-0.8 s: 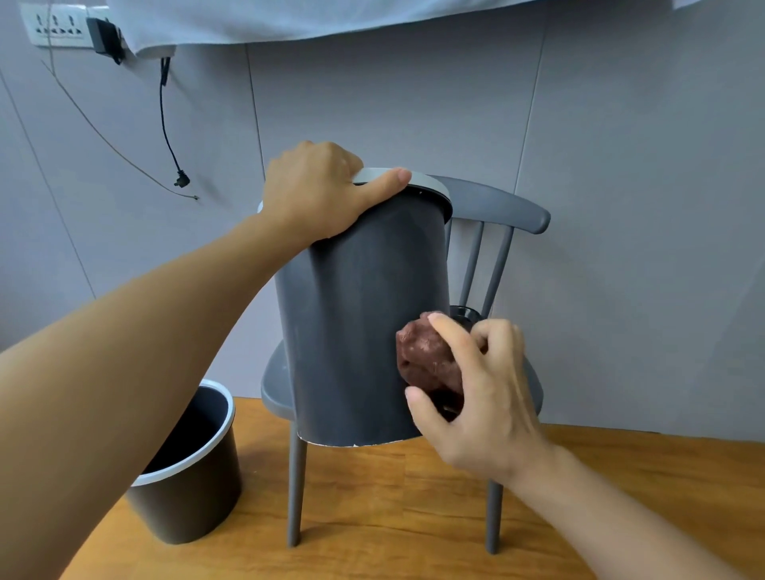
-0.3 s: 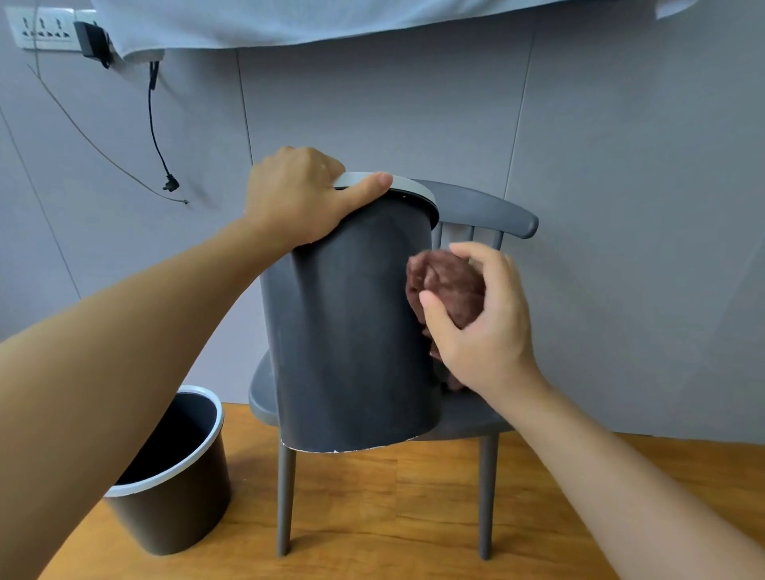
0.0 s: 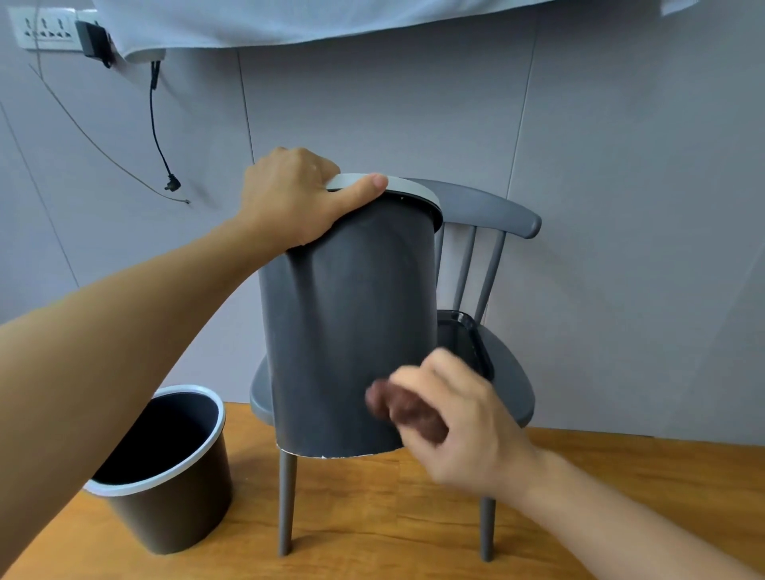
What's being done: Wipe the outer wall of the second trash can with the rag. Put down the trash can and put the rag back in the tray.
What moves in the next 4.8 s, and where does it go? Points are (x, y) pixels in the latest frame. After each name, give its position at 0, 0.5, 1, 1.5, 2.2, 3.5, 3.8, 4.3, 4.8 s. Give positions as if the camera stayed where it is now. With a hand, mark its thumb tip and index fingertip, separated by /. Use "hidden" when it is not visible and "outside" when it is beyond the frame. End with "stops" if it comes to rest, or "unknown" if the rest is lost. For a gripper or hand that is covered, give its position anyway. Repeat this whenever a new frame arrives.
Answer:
black trash can with white rim: (350, 321) (344, 313) (316, 333) (92, 428) outside outside stops
brown rag: (406, 409) (386, 371) (406, 431) (262, 438) outside (11, 555) (13, 546) (37, 451) (159, 320)
left hand: (378, 176)/(300, 191) (381, 173)/(302, 194) (302, 186)/(227, 214) outside outside outside outside outside (138, 314)/(139, 299)
right hand: (398, 418)/(391, 383) (381, 381)/(383, 350) (398, 443)/(391, 402) (214, 396)/(225, 374) outside outside/(3, 484) outside (7, 474)/(33, 406) (139, 331)/(158, 296)

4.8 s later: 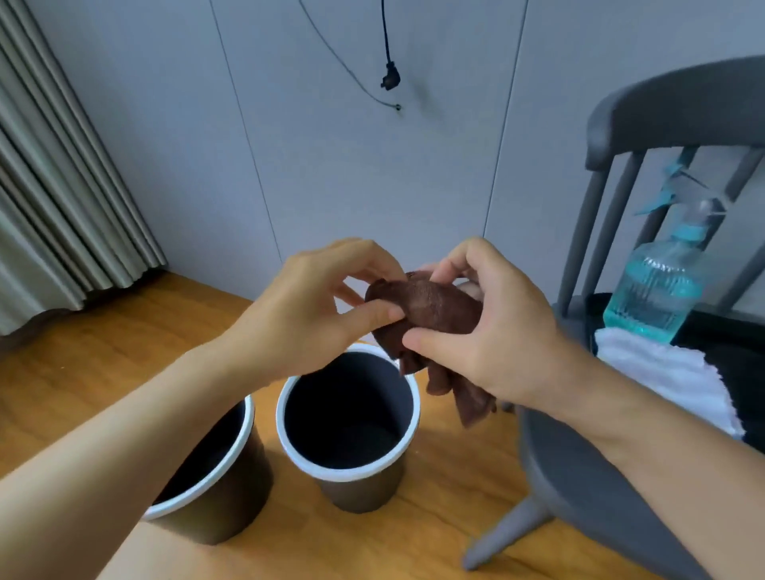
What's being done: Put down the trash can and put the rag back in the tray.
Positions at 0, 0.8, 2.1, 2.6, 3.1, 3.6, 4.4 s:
brown rag: (430, 325) hidden outside outside outside outside outside

